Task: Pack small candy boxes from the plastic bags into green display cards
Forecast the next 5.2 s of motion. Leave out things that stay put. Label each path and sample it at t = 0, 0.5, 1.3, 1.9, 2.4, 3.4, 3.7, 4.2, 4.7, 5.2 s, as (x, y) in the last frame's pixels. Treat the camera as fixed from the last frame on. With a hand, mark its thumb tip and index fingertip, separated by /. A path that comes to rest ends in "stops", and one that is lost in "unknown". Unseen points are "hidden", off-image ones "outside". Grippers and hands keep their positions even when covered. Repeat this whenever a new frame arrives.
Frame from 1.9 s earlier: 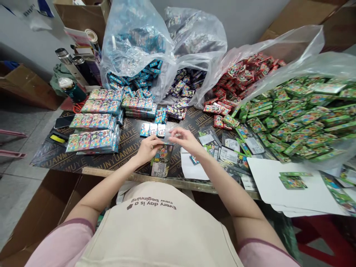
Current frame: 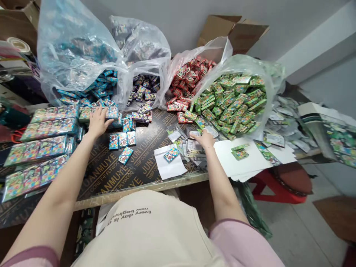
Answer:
green display card pack: hidden (199, 138) (130, 157) (126, 165) (129, 168) (131, 159) (124, 165) (128, 159) (136, 165) (138, 169)
left hand: (113, 120)/(109, 109) (127, 140)/(126, 133) (121, 148)/(138, 155) (126, 164)/(137, 156) (131, 166)/(139, 156) (132, 170)/(136, 155) (126, 157)/(131, 156) (124, 150)/(125, 157) (134, 160)/(134, 151) (134, 153)/(135, 151)
right hand: (191, 135)/(201, 132) (193, 145)/(199, 144) (120, 166)/(119, 165) (130, 159)/(138, 151) (132, 162)/(134, 153) (132, 168)/(123, 167) (137, 140)/(136, 135) (131, 161)/(130, 155) (138, 152)/(137, 148) (140, 149)/(140, 148)

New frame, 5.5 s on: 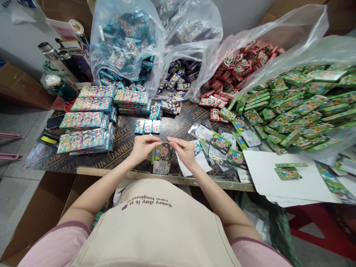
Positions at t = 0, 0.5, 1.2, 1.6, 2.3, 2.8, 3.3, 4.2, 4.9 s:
green display card pack: (161, 157) (160, 159) (130, 147) (122, 157) (138, 159) (135, 159) (135, 159) (139, 151) (138, 152)
small blue candy box: hidden hidden (149, 139) (144, 138) (158, 141) (158, 140) (162, 145) hidden hidden
small blue candy box: (147, 127) (147, 127) (147, 127) (147, 127) (155, 126) stops
small blue candy box: (156, 126) (156, 126) (156, 126) (156, 126) (168, 124) stops
left hand: (162, 143)/(161, 142) (160, 146)/(160, 147) (113, 141)/(109, 140) (100, 157)/(94, 153) (151, 169)/(155, 153) (156, 144)/(156, 140) (157, 152)/(156, 142) (151, 160)/(152, 135) (155, 151)/(153, 135)
right hand: (170, 142)/(167, 140) (170, 145)/(168, 143) (153, 145)/(155, 133) (148, 145)/(145, 134) (158, 145)/(157, 132) (161, 140)/(156, 135) (163, 155)/(162, 135) (161, 148)/(160, 134) (171, 122)/(163, 112)

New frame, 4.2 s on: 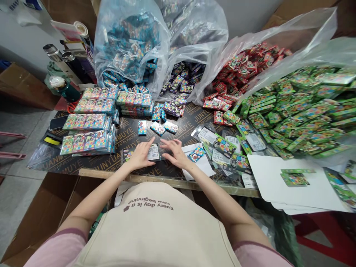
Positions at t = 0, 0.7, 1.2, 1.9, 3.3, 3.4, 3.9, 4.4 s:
small purple candy box: (174, 112) (175, 112) (163, 144) (161, 150) hidden hidden hidden hidden
left hand: (154, 163)/(155, 138) (158, 154)/(156, 137) (161, 145)/(159, 140) (151, 161)/(152, 136) (157, 162)/(163, 143) (156, 163)/(162, 142) (159, 161)/(163, 139) (156, 161)/(162, 149)
right hand: (164, 150)/(163, 137) (174, 125)/(167, 114) (164, 152)/(164, 134) (160, 160)/(163, 138) (170, 158)/(170, 138) (169, 161)/(166, 141) (171, 155)/(171, 138) (227, 120)/(234, 112)

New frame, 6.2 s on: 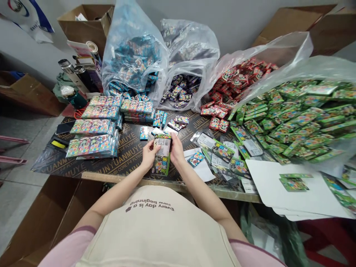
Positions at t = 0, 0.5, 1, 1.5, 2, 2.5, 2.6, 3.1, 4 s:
green display card pack: (161, 155) (164, 160) (165, 160) (166, 161) (166, 162) (168, 163) (167, 162) (167, 162) (164, 161)
left hand: (162, 145)/(160, 140) (157, 138)/(159, 142) (165, 141)/(163, 140) (166, 144)/(166, 145) (166, 146)/(171, 146) (165, 146)/(167, 148) (165, 146)/(167, 148) (165, 147)/(165, 148) (162, 145)/(164, 143)
right hand: (172, 134)/(169, 134) (171, 138)/(171, 136) (173, 139)/(172, 140) (173, 141)/(173, 144) (189, 142)/(186, 138) (195, 149)/(194, 151) (197, 149)/(195, 151) (169, 144)/(174, 144) (179, 139)/(178, 135)

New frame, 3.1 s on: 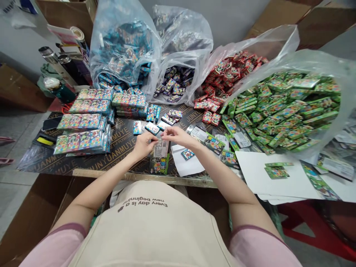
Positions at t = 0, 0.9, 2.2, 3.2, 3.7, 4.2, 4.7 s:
green display card pack: (160, 156) (157, 155) (154, 155) stops
left hand: (158, 140)/(158, 141) (155, 139)/(157, 137) (154, 141)/(153, 138) (154, 142)/(153, 143) (154, 144)/(157, 144) (156, 147)/(152, 145) (156, 156)/(153, 148)
right hand: (162, 137)/(167, 138) (172, 133)/(172, 129) (161, 134)/(163, 130) (161, 140)/(165, 137) (163, 134)/(165, 136) (151, 142)/(158, 142) (155, 140)/(159, 134)

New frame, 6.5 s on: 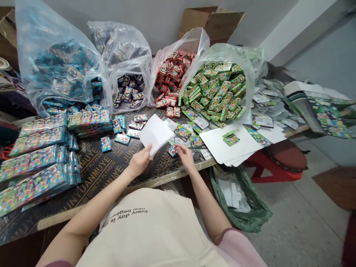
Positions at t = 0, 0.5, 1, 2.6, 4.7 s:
small white backing sheet: (156, 134) (231, 157) (234, 189) (234, 189) hidden
large white sheet with green sticker strip: (233, 144) (233, 144) (233, 144) (303, 128) hidden
left hand: (149, 154)/(151, 155) (164, 173)/(168, 163) (162, 172)/(163, 161) (156, 157)/(156, 152) unknown
right hand: (177, 147)/(174, 144) (237, 167)/(243, 169) (255, 185)/(258, 184) outside unknown

